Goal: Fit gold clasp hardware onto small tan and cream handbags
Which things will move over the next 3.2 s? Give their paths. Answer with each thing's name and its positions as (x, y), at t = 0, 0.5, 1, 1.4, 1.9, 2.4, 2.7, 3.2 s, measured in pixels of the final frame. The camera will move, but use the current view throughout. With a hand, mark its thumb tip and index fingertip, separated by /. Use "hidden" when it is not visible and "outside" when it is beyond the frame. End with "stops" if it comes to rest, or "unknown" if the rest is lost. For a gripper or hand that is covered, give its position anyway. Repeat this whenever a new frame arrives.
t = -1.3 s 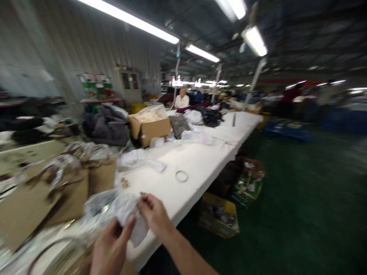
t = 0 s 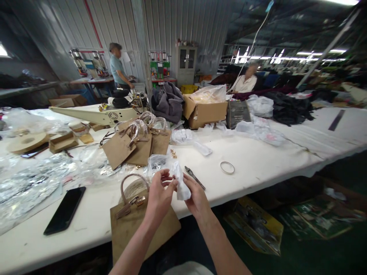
white wrapping packet of gold hardware: (180, 182) (180, 184) (173, 185) (178, 192) (177, 182) (178, 184) (177, 188) (179, 187)
left hand: (176, 180)/(173, 173) (172, 187)/(176, 190) (171, 189)/(169, 191) (167, 190)/(172, 194) (166, 184)/(165, 190) (174, 183)/(173, 181) (161, 176)/(164, 185) (162, 175)/(165, 182)
right hand: (184, 176)/(177, 173) (184, 178)/(177, 177) (172, 197)/(173, 175) (179, 195)/(179, 176) (182, 183)/(181, 177) (177, 185)/(179, 176) (185, 180)/(182, 177) (186, 179)/(184, 174)

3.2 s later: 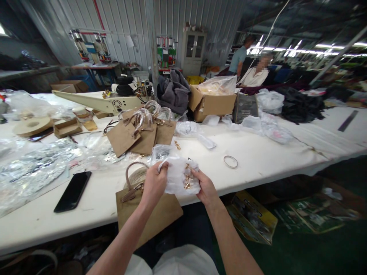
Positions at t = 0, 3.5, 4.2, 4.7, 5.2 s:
white wrapping packet of gold hardware: (182, 176) (198, 141) stops
stack of tan handbag panels with handles: (141, 131) (139, 132) (131, 131) stops
left hand: (167, 163)/(169, 171) (105, 192)/(108, 197) unknown
right hand: (190, 169)/(188, 164) (152, 128)/(157, 124) (145, 139)/(146, 140) (170, 145)/(170, 141) (177, 141)/(175, 142)

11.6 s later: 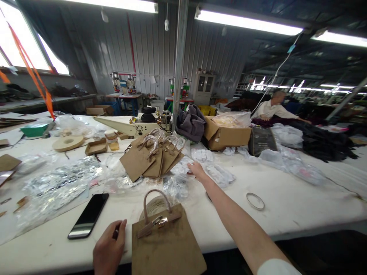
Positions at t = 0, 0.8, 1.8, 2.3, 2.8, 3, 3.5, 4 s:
white wrapping packet of gold hardware: (183, 167) (190, 167) (195, 211) (191, 214) (183, 220) (187, 220) stops
left hand: (125, 223)/(123, 225) (125, 223)/(123, 225) (188, 212)/(192, 201) (182, 205)/(176, 223) (168, 195)/(174, 210) (177, 203)/(177, 207) (184, 205)/(183, 205) (177, 202)/(175, 204)
right hand: (187, 164)/(186, 166) (192, 169)/(192, 165) (193, 190)/(189, 202) (185, 207)/(182, 204) (182, 224)/(186, 195) (181, 219)/(184, 204) (190, 206)/(185, 202) (194, 206)/(187, 202)

